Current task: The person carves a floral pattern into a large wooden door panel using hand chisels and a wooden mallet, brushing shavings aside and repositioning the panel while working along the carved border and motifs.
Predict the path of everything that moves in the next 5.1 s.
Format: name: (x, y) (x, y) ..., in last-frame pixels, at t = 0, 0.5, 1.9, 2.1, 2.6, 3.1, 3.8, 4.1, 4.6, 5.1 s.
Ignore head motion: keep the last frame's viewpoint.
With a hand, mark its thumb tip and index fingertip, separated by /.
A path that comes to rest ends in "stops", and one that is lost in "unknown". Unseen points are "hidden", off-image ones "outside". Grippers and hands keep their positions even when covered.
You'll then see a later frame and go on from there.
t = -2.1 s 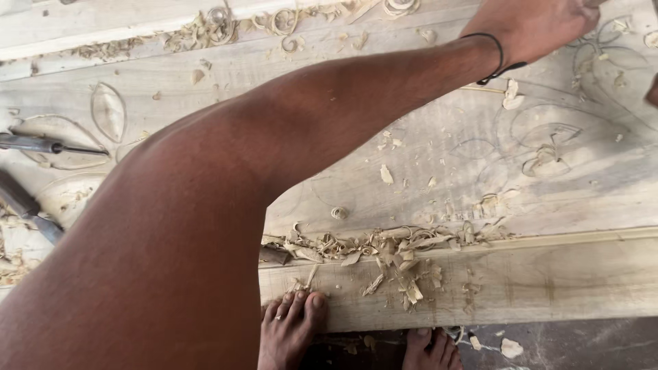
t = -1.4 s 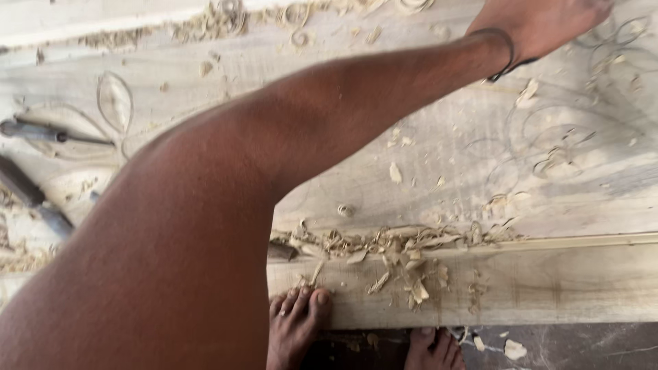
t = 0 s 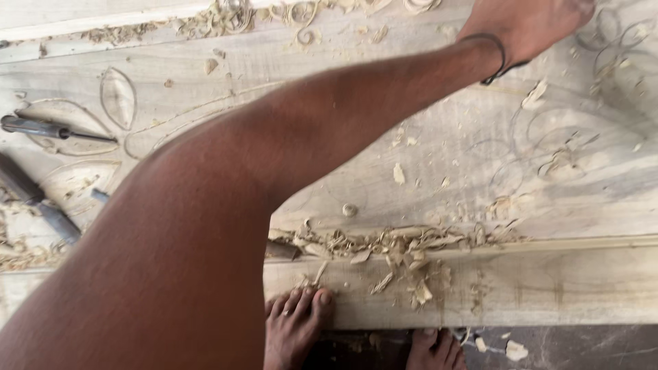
narrow carving chisel with brown wooden handle: hidden hidden (452, 88) (455, 76) (624, 21) (591, 11) (577, 9) (576, 9) (567, 3) hidden
wooden club mallet: hidden (640, 85) (619, 210) (621, 208) hidden hidden hidden hidden (640, 166) hidden
left hand: (316, 315)/(323, 294) (314, 314)/(323, 289) (314, 332)/(317, 312) (314, 333)/(317, 312) (314, 332)/(318, 306) (312, 323)/(322, 296) stops
right hand: (433, 324)/(446, 328) (435, 324)/(450, 329) (434, 338)/(445, 342) (435, 339)/(446, 342) (435, 334)/(443, 339) (435, 333)/(442, 340) (440, 329)/(452, 336) stops

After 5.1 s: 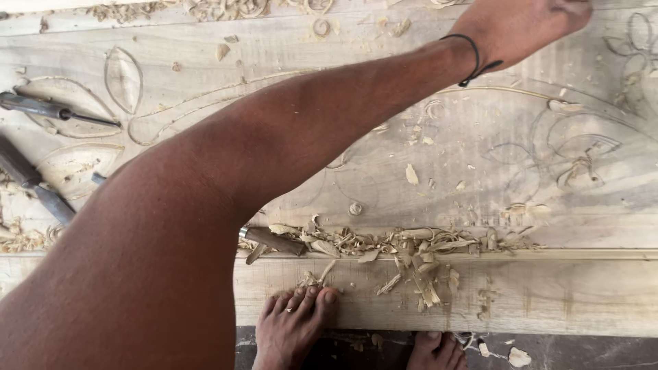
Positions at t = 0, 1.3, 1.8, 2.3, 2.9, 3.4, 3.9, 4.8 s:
narrow carving chisel with brown wooden handle: hidden (569, 2) (566, 3) (558, 8) (548, 9) (545, 4) outside outside
wooden club mallet: hidden hidden hidden hidden (645, 84) (641, 179) hidden hidden
right hand: (436, 329)/(446, 335) (439, 325)/(450, 333) (439, 327)/(451, 335) (442, 327)/(453, 333) (439, 325)/(453, 330) (442, 323)/(454, 328) (444, 323)/(454, 329) (447, 317)/(456, 325)

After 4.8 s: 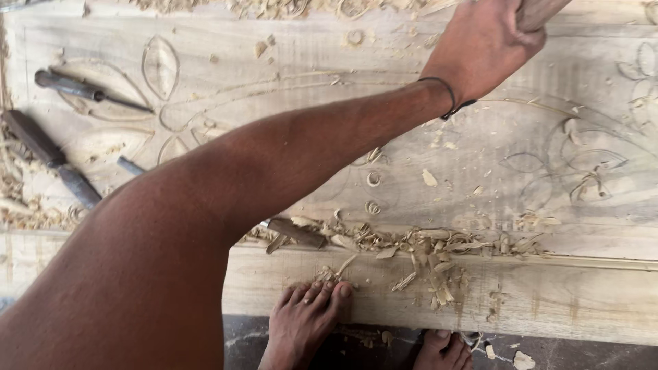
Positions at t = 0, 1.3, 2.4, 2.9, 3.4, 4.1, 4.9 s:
narrow carving chisel with brown wooden handle: (535, 15) (398, 105) (519, 55) outside (324, 9) (131, 146) (252, 134)
wooden club mallet: hidden hidden (648, 74) (588, 234) (540, 203) (543, 179) (477, 199)
left hand: (326, 314)/(339, 284) (327, 308)/(341, 281) (326, 304)/(341, 271) (315, 286)/(328, 259) (334, 272)/(341, 249) (179, 133)/(171, 134) (237, 88)/(250, 122)
right hand: (445, 327)/(452, 336) (449, 324)/(456, 335) (519, 215)/(544, 208) (548, 223)/(583, 203) (493, 191)/(528, 163) (504, 187)/(535, 166) (509, 151)/(538, 103)

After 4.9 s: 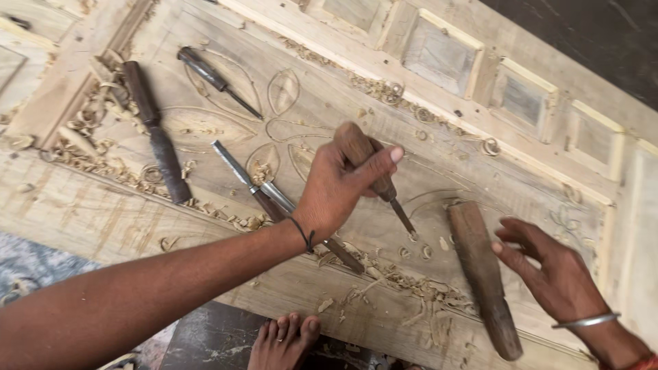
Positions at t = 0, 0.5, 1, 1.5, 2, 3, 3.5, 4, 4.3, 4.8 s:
narrow carving chisel with brown wooden handle: (378, 180) (385, 100) (357, 50) (331, 122) (351, 123) (349, 137) (368, 116) (355, 112) (345, 114) (323, 137)
wooden club mallet: (483, 275) (483, 275) (483, 275) (475, 276) (485, 270) (479, 233) (476, 192) hidden hidden hidden
left hand: (396, 152)/(371, 171) outside/(385, 44) outside/(404, 4) (330, 74)/(329, 100) (366, 87)/(360, 95) (358, 97)/(357, 123) (393, 97)/(384, 108) (382, 95)/(365, 104) (372, 92)/(356, 111) (319, 94)/(322, 112)
right hand: (494, 248)/(507, 224) (444, 195)/(421, 209) (433, 188)/(445, 190) (459, 289)/(476, 265) (470, 272)/(481, 243) (465, 255)/(481, 216) (482, 233)/(485, 182) (399, 337)/(392, 344) (400, 331)/(398, 338) (402, 330)/(399, 338)

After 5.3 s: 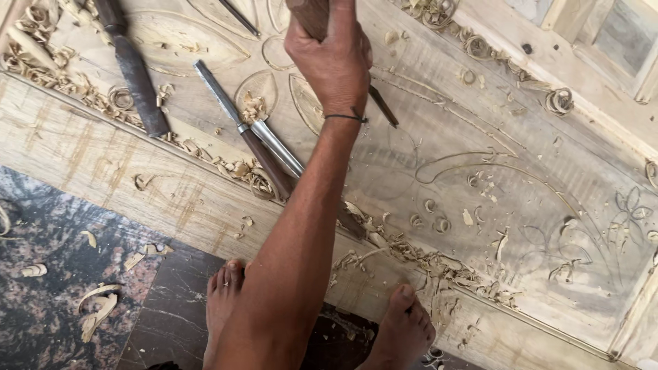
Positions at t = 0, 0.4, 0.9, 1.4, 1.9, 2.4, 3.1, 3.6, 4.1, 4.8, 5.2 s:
narrow carving chisel with brown wooden handle: (344, 57) (356, 56) (353, 55) (354, 52) (363, 55) (371, 60) (372, 60) (379, 61) (387, 66) (399, 66) (400, 70)
left hand: outside/(344, 22) outside/(353, 24) outside/(347, 19) outside/(343, 19) outside/(355, 24) outside/(358, 21) outside/(356, 18) outside/(373, 23) outside/(385, 18) outside/(405, 19) outside/(408, 20)

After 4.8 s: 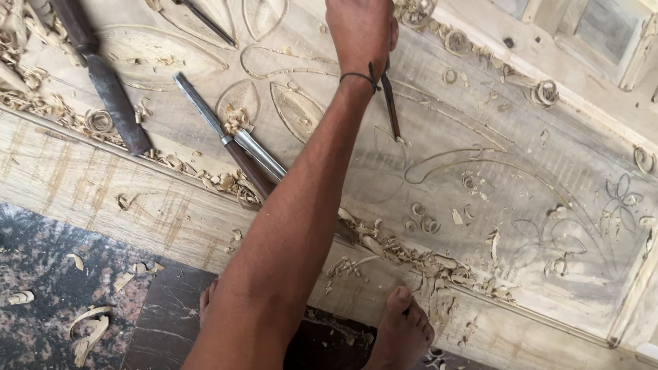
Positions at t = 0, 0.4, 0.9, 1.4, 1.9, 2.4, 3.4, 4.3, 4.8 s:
narrow carving chisel with brown wooden handle: (381, 66) (382, 70) (390, 73) (396, 75) (399, 78) (404, 77) (417, 83) (428, 84) (440, 87)
left hand: outside/(384, 18) outside/(387, 19) outside/(402, 26) outside/(410, 27) outside/(419, 26) outside/(427, 29) outside/(438, 33) (482, 1)/(450, 44) (504, 15)/(478, 40)

